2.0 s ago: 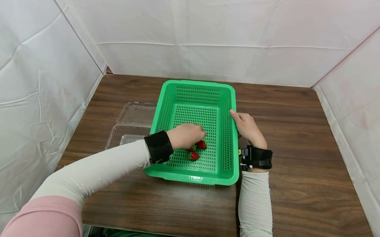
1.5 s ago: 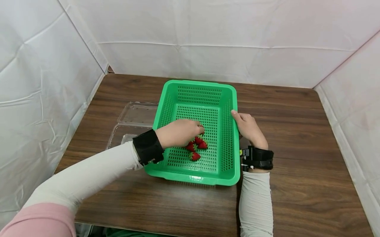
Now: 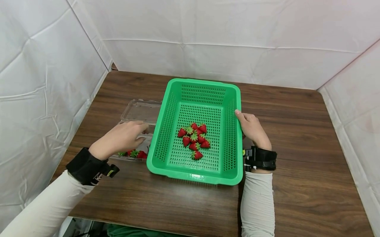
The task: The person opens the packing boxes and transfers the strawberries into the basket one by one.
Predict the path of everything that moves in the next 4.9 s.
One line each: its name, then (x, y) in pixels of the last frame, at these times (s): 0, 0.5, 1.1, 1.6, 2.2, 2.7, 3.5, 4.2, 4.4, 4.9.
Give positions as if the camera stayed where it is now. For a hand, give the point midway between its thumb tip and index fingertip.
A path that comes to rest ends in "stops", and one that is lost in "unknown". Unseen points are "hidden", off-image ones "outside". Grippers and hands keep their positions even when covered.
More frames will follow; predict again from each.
red strawberry: (142, 155) hidden hidden (145, 148) (142, 129) (156, 123) (189, 126) hidden hidden hidden
left hand: (150, 136) (150, 152) (151, 154) (152, 146) (150, 132) (163, 125) (192, 130) (195, 132) (198, 134) (200, 134)

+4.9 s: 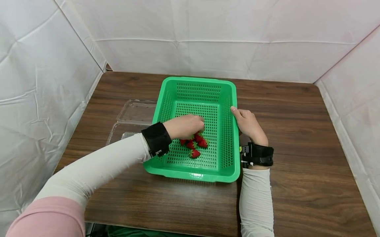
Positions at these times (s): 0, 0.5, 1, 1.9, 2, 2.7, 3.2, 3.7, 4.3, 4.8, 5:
red strawberry: (129, 154) (129, 154) (129, 154) (129, 154) (129, 154) (129, 154) (129, 154) (129, 154) (130, 152) (132, 148) (132, 146)
left hand: (197, 132) (201, 135) (198, 132) (186, 128) (182, 128) (160, 130) (145, 134) (136, 147) (135, 150) (136, 148) (138, 147)

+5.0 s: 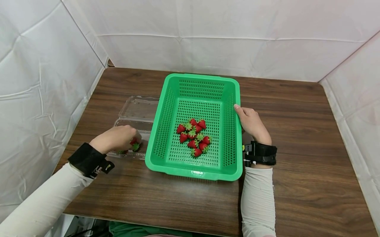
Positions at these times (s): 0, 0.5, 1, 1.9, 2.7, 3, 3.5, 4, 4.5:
red strawberry: (134, 144) (137, 139) (135, 135) (147, 124) (175, 123) (185, 123) (195, 124) (207, 128) hidden
left hand: (139, 144) (144, 142) (143, 139) (152, 128) (179, 128) (186, 128) (197, 128) (208, 128) (206, 131)

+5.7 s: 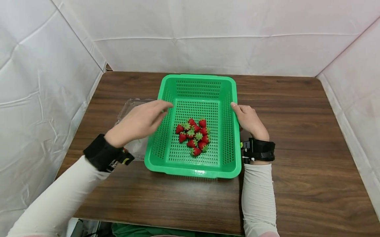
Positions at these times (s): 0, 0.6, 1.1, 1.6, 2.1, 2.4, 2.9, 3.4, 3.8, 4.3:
red strawberry: (121, 152) (121, 152) (125, 148) (129, 145) (133, 141) (134, 134) (137, 121) (157, 118) (176, 117) (193, 119)
left hand: (172, 112) (133, 143) (135, 148) (138, 146) (140, 142) (142, 136) (145, 123) (163, 120) (180, 120) (193, 119)

